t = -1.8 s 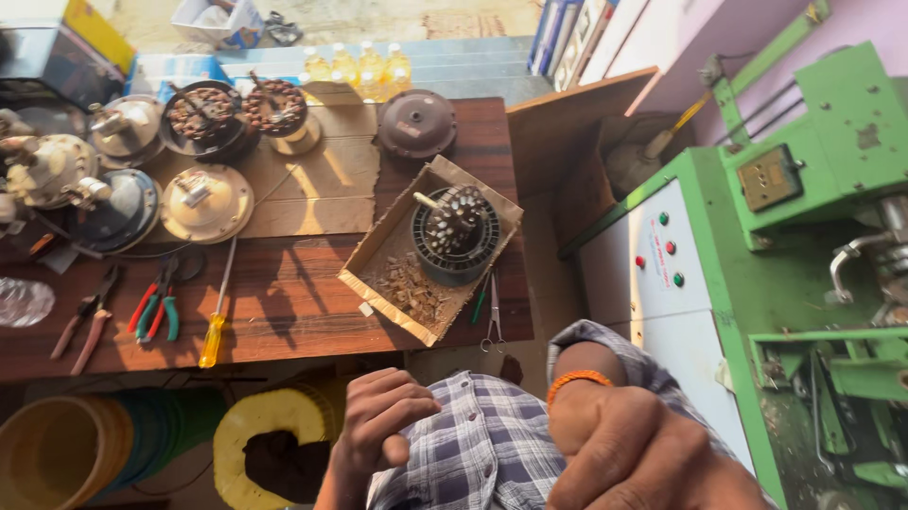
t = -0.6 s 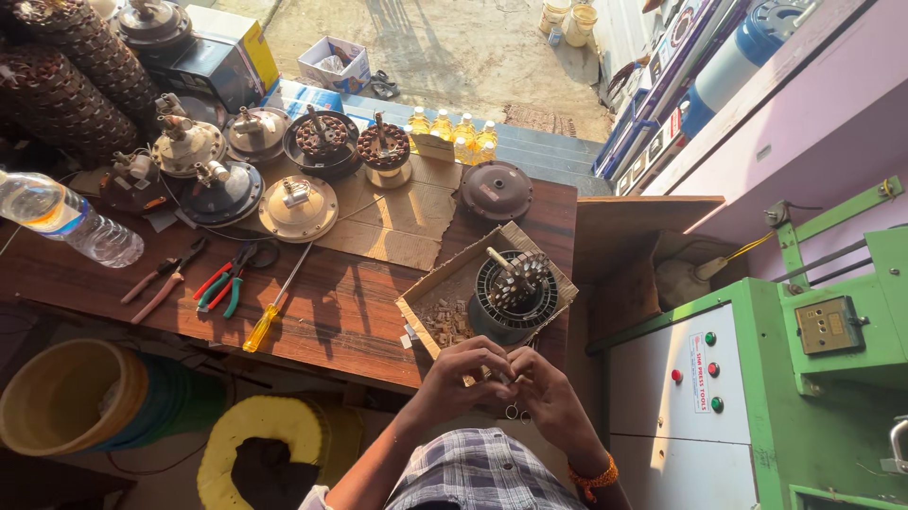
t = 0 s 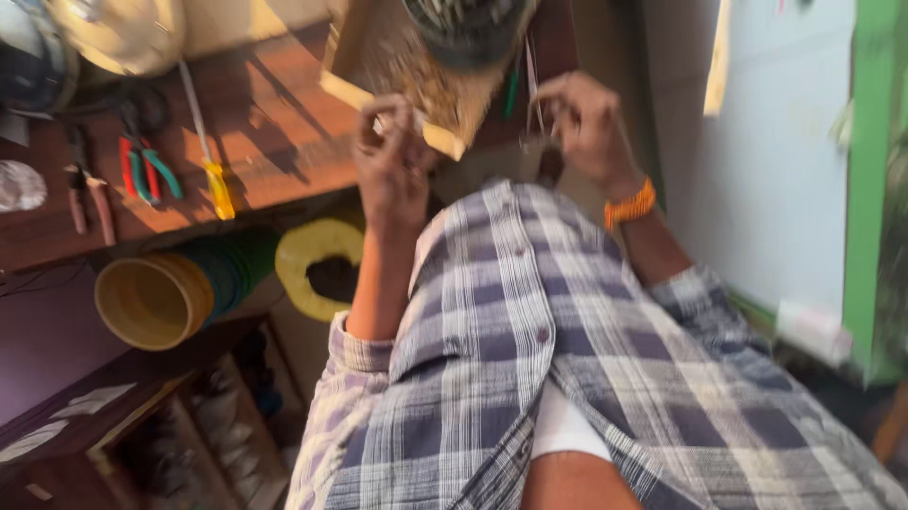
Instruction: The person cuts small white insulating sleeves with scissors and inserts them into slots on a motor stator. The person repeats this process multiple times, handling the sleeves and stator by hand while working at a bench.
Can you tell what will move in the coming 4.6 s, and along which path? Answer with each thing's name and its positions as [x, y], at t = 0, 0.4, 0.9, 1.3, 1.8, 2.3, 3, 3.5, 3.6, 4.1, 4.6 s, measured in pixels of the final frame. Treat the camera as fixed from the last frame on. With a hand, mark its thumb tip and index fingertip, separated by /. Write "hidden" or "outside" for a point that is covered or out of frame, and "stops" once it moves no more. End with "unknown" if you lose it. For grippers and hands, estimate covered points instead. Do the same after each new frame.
small white insulating sleeve: [417, 120] [470, 126] [473, 113] [479, 100] [479, 114] [483, 112] [483, 105] [488, 103] stops
steel scissors: [535, 102] [532, 98] [607, 107] [509, 145] [513, 159] [517, 156] [519, 148] [526, 144] [528, 144] [531, 147] [543, 153]
left hand: [405, 114]/[403, 112] [459, 117]/[456, 90] [458, 106]/[465, 97] [463, 95]/[467, 94] [466, 108]/[468, 108] [469, 106]/[470, 107] [468, 98]/[472, 100] [473, 95]/[477, 98] stops
right hand: [558, 98]/[535, 94] [516, 122]/[527, 98] [557, 149]/[552, 137] [528, 242]/[493, 205] [538, 254]/[501, 219] [536, 249]/[502, 215] [540, 246]/[511, 214] [548, 236]/[528, 218] [550, 235]/[530, 217] [562, 229]/[542, 220] [556, 247]/[528, 210]

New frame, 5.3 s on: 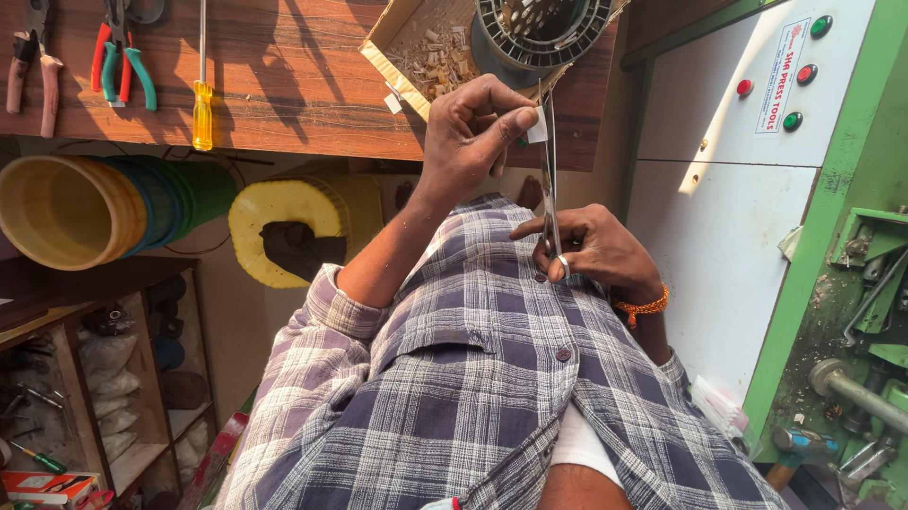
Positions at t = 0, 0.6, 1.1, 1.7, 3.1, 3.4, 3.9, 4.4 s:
small white insulating sleeve: [536, 126] [538, 127] [537, 129] [538, 133] [546, 131] [547, 131] [513, 82] [536, 115]
steel scissors: [549, 181] [551, 182] [552, 183] [555, 184] [560, 190] [561, 186] [574, 155] [570, 107]
left hand: [528, 114]/[525, 116] [530, 114]/[528, 116] [529, 118]/[526, 120] [533, 118]/[530, 125] [542, 116]/[538, 123] [540, 114]/[537, 122] [510, 82]/[510, 52] [526, 116]/[527, 106]
right hand: [542, 280]/[517, 236] [550, 284]/[531, 254] [548, 279]/[534, 255] [555, 277]/[544, 256] [558, 286]/[547, 262] [556, 281]/[549, 264] [543, 173]/[557, 157] [564, 142]/[564, 124]

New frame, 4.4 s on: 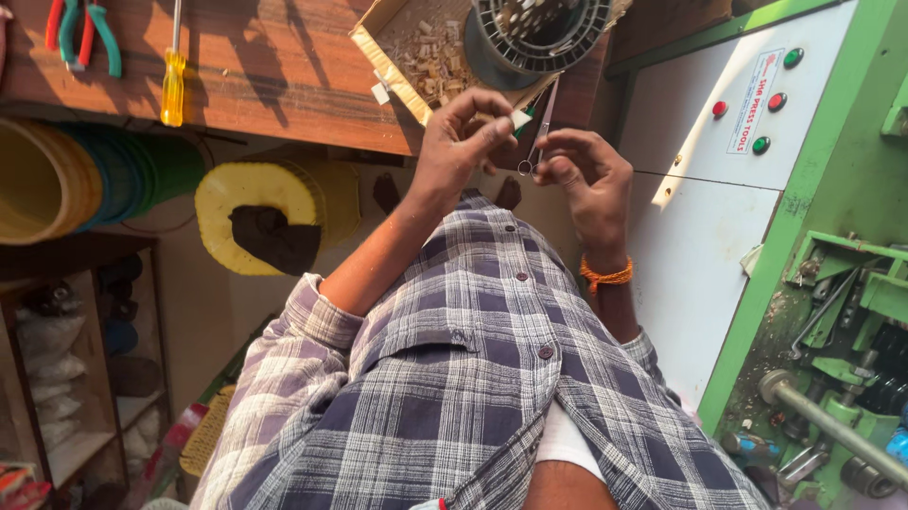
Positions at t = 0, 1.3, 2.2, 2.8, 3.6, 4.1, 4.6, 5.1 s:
small white insulating sleeve: [518, 120] [523, 139] [521, 134] [533, 148] [514, 137] [548, 4] outside outside
slotted motor stator with shaft: [533, 16] [533, 16] [533, 16] [533, 16] [533, 16] [533, 16] outside outside
left hand: [509, 121]/[510, 111] [519, 150]/[513, 149] [513, 141]/[510, 138] [524, 164]/[531, 134] [507, 140]/[503, 143] outside outside [554, 1]/outside
right hand: [544, 149]/[545, 132] [526, 145]/[535, 129] [528, 134]/[540, 123] [536, 136]/[549, 136] [513, 147]/[523, 144] outside outside outside

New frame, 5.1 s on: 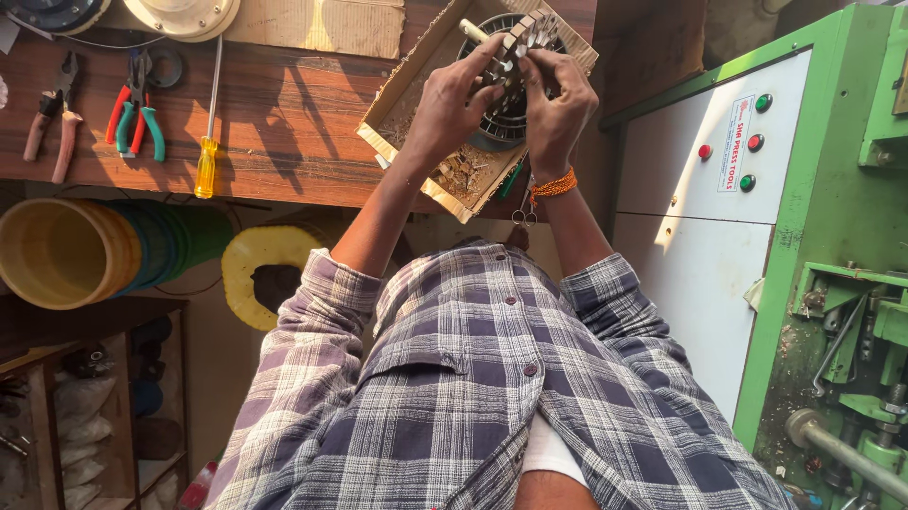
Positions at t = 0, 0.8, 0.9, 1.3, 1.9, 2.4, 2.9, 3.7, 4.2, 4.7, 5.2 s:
small white insulating sleeve: [521, 52] [528, 65] [528, 65] [525, 59] hidden hidden hidden hidden [533, 75] [526, 69] [516, 63]
slotted motor stator with shaft: [519, 54] [527, 52] [528, 51] [524, 48] [537, 81] [530, 81] [531, 82] [512, 47] [531, 57] stops
left hand: [522, 73]/outside [524, 50]/[519, 29] [523, 50]/[518, 27] [528, 37]/[510, 4] [544, 110]/[537, 73] [539, 114]/[533, 92] [558, 122]/[542, 80] [528, 57]/[518, 26] [530, 77]/[512, 34] [509, 68]/[444, 8] [517, 62]/outside
right hand: [514, 21]/[523, 12] [532, 44]/[530, 33] [532, 45]/[530, 33] [532, 49]/[527, 36] [534, 78]/[546, 54] [529, 74]/[550, 40] [534, 77]/[553, 45] [512, 50]/[523, 40] [527, 62]/[537, 56] [527, 59]/[530, 52] [509, 56]/[520, 37]

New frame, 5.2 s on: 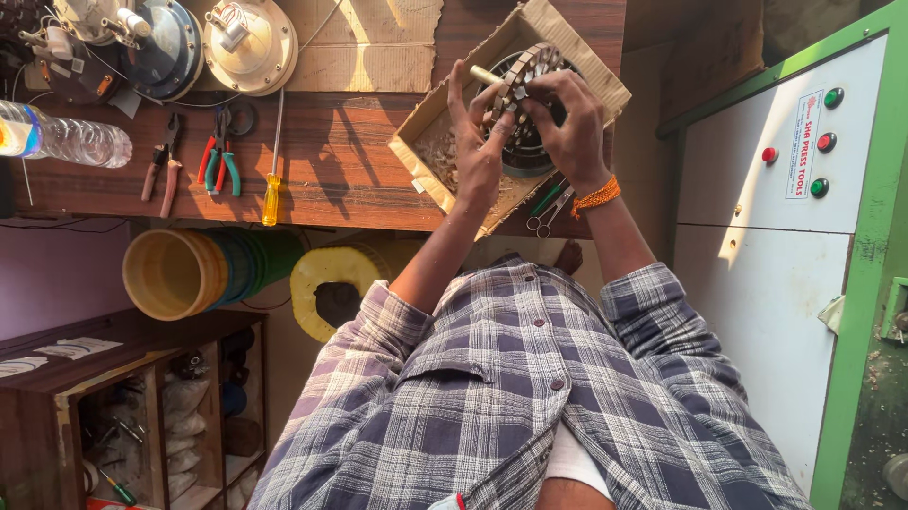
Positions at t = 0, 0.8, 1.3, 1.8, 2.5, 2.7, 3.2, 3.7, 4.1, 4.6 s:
small white insulating sleeve: [521, 93] [571, 112] [536, 193] [522, 228] [509, 223] [513, 212] [527, 201] [536, 198] [540, 202] hidden
left hand: [520, 92]/[452, 29] [529, 129]/[488, 77] [527, 189]/[523, 181] [523, 223]/[525, 216] [518, 205]/[514, 198] [519, 206]/[523, 193] [525, 201]/[532, 201] [531, 205]/[534, 193] [539, 204]/[535, 195] [555, 185]/[545, 182]
right hand: [513, 87]/[522, 69] [579, 93]/[572, 103] [548, 186]/[541, 184] [522, 231]/[526, 228] [515, 224]/[510, 216] [519, 221]/[521, 190] [528, 201]/[524, 191] [541, 204]/[542, 193] [541, 201]/[536, 195] [562, 189]/[567, 188]

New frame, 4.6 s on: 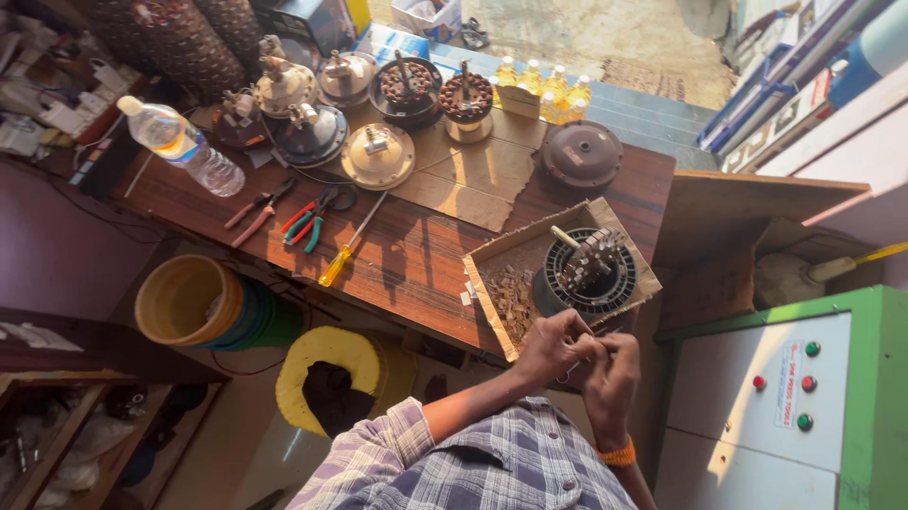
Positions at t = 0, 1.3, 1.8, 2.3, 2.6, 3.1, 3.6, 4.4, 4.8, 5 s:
small white insulating sleeve: hidden [587, 336] [605, 353] [601, 342] [599, 364] [603, 384] [592, 376] [576, 361] [591, 358] [585, 360]
left hand: [591, 335]/[582, 331] [591, 346]/[583, 337] [575, 338]/[590, 323] [591, 348]/[593, 333] [585, 361]/[589, 357] [590, 383]/[592, 377] [574, 374]/[584, 366] [566, 363]/[571, 354] [584, 359]/[586, 348] [587, 367]/[586, 350]
right hand: [599, 339]/[603, 339] [599, 344]/[602, 331] [615, 349]/[606, 337] [608, 349]/[611, 330] [601, 364]/[609, 359] [600, 385]/[607, 388] [595, 376]/[600, 370] [585, 364]/[583, 359] [595, 358]/[593, 355] [595, 359]/[598, 356]

